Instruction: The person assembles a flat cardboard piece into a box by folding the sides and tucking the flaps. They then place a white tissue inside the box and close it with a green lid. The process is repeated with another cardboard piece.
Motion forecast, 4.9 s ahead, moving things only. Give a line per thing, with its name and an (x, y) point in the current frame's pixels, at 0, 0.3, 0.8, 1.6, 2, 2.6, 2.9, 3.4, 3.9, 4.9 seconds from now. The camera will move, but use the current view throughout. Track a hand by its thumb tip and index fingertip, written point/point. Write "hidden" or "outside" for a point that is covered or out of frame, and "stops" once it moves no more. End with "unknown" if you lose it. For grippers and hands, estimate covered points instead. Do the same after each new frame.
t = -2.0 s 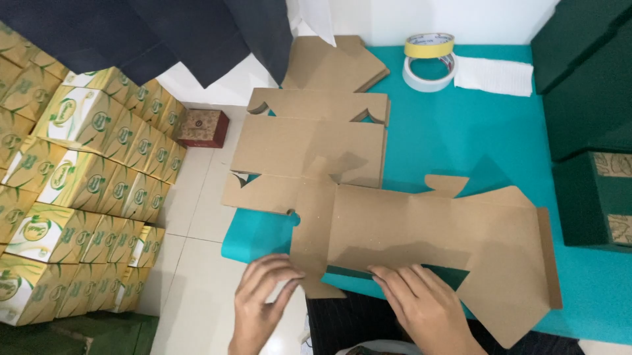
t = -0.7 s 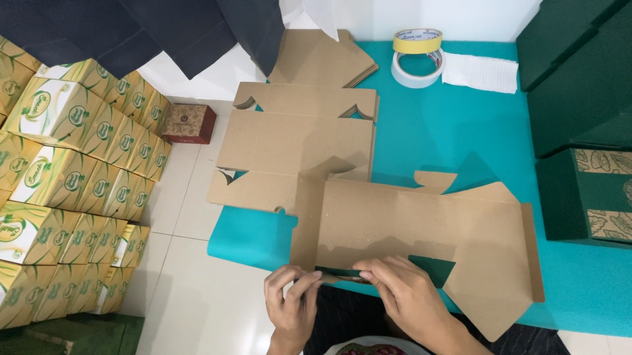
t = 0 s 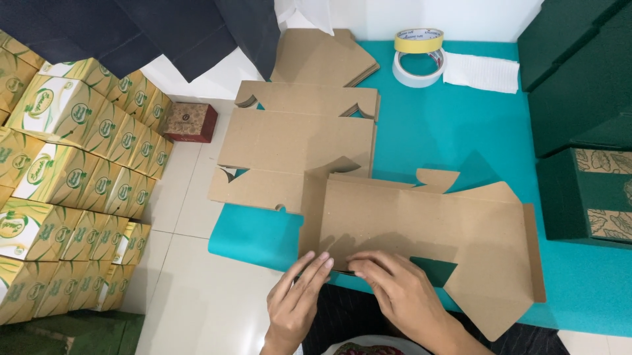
green and brown cardboard box: (420, 227) (418, 227) (419, 227) (421, 229) (433, 234) (432, 227) (426, 223) (425, 217) (431, 219) (431, 217)
left hand: (324, 275)/(330, 261) (323, 287)/(338, 264) (313, 289)/(338, 265) (345, 275)/(344, 260) (348, 274)/(340, 281) (355, 283)/(362, 283) (355, 282)/(364, 284) (365, 288)/(362, 288) (370, 291)/(365, 284) (355, 282)/(365, 280)
right hand: (360, 273)/(348, 266) (363, 268)/(351, 261) (365, 276)/(351, 271) (431, 291)/(449, 266) (442, 296)/(430, 291) (413, 280)/(408, 272) (421, 280)/(404, 268) (416, 282)/(410, 278) (422, 285)/(411, 277) (419, 276)/(419, 264)

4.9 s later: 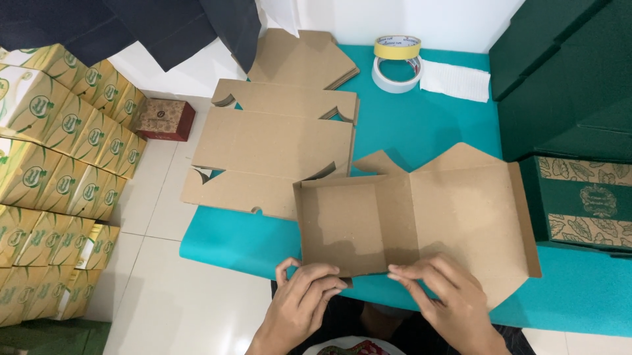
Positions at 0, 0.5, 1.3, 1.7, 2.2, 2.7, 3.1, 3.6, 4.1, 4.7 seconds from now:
green and brown cardboard box: (407, 222) (401, 216) (405, 205) (425, 198) (436, 192) (426, 188) (443, 186) (444, 186) (437, 191) (441, 194)
left hand: (332, 287)/(342, 285) (339, 282)/(349, 286) (276, 268)/(281, 254) (326, 241)/(338, 234) (360, 232)/(391, 213) (391, 253)/(402, 241) (434, 247)/(425, 252) (422, 242)/(422, 249) (425, 261)/(427, 260) (418, 260)/(428, 263)
right hand: (394, 280)/(395, 269) (374, 276)/(381, 274) (422, 278)/(403, 265) (501, 244)/(468, 233) (373, 265)/(379, 243) (482, 277)/(467, 264) (482, 273)/(480, 268) (502, 269)/(505, 267) (490, 273)/(493, 269) (469, 271)/(460, 272)

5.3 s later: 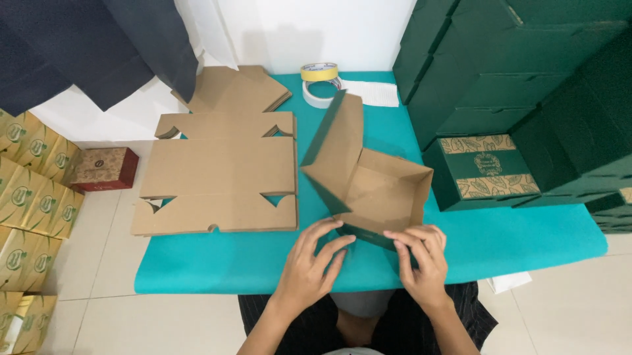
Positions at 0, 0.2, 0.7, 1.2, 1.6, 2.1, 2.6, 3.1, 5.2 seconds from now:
green and brown cardboard box: (365, 182) (364, 184) (353, 183) (345, 194) (339, 193) (344, 195) (352, 195) (357, 203) hidden
white tissue: (372, 93) (372, 93) (372, 93) (372, 93) (372, 93) (372, 93) (372, 93) (372, 93) (355, 84)
left hand: (344, 252)/(353, 236) (346, 251)/(350, 237) (346, 249)/(346, 236) (343, 250)/(340, 246) (340, 249)/(337, 246) (346, 244)/(350, 234) (353, 249)/(363, 238) (371, 275)/(361, 251) unknown
right hand: (397, 242)/(387, 234) (401, 243)/(399, 233) (401, 244)/(392, 241) (389, 254)/(379, 256) (390, 250)/(381, 258) (383, 257)/(376, 261) (380, 259)/(371, 259) (424, 238)/(415, 214) (373, 97)/(364, 93)

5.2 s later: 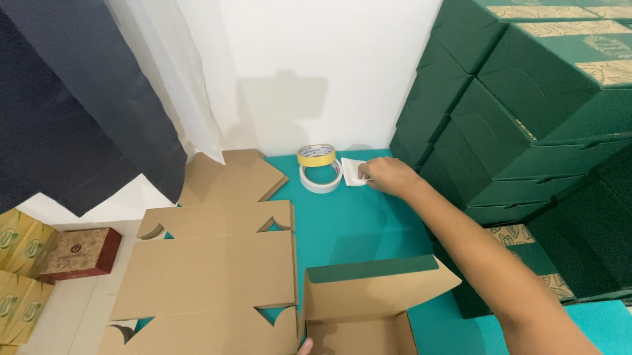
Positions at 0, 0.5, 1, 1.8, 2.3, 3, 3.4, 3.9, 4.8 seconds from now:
green and brown cardboard box: hidden (367, 336) (368, 340) (368, 340) outside outside stops
white tissue: (355, 172) (418, 154) outside outside outside hidden hidden hidden hidden
right hand: (374, 182)/(365, 178) (416, 164)/(412, 144) outside (463, 309)/(463, 286) (464, 323)/(455, 307) outside outside outside outside

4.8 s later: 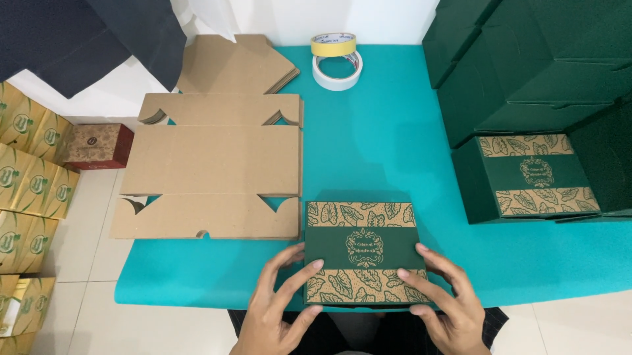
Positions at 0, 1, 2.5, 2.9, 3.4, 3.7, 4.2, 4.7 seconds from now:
green and brown cardboard box: (364, 252) (363, 255) (438, 230) (551, 181) (530, 178) stops
left hand: (317, 304)/(319, 263) (342, 310)/(322, 268) (408, 291)/(372, 230) (526, 246)/(514, 183) (511, 256)/(489, 196) (522, 260)/(503, 198) (442, 270)/(454, 230) (249, 255)/(263, 212)
right hand: (417, 307)/(404, 272) (413, 325)/(407, 292) (518, 290)/(534, 281) (627, 239)/outside (576, 235)/(631, 230) (536, 232)/(570, 217) (535, 258)/(550, 262) (400, 265)/(403, 254)

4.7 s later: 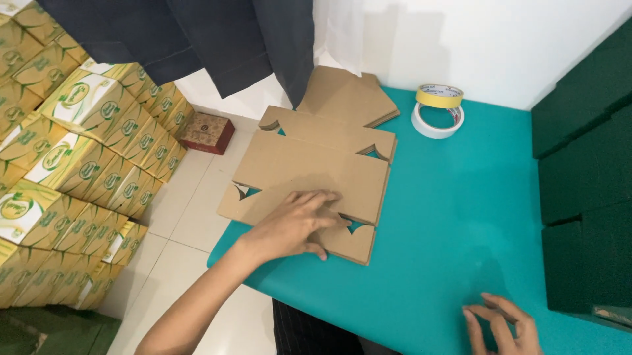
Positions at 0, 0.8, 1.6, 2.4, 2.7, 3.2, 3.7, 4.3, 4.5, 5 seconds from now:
flat cardboard box blank: (316, 168) (300, 167) (364, 230) (411, 257) (412, 240) (413, 237) (413, 238) (413, 237) (415, 241) (407, 264)
left hand: (324, 259)/(345, 225) (311, 232)/(325, 213) outside/(420, 334) (375, 335)/(356, 332) (378, 315)/(359, 295) (382, 304)/(376, 266) (374, 308)/(383, 268) (388, 310)/(388, 263) (392, 322)/(404, 300) (375, 354)/(383, 340)
right hand: (466, 317)/(470, 307) (436, 307)/(437, 298) (444, 281)/(461, 248) outside/(440, 350) (447, 334)/(461, 319) (441, 319)/(457, 285) outside/(403, 309) (448, 354)/(469, 316) outside/(509, 332) outside

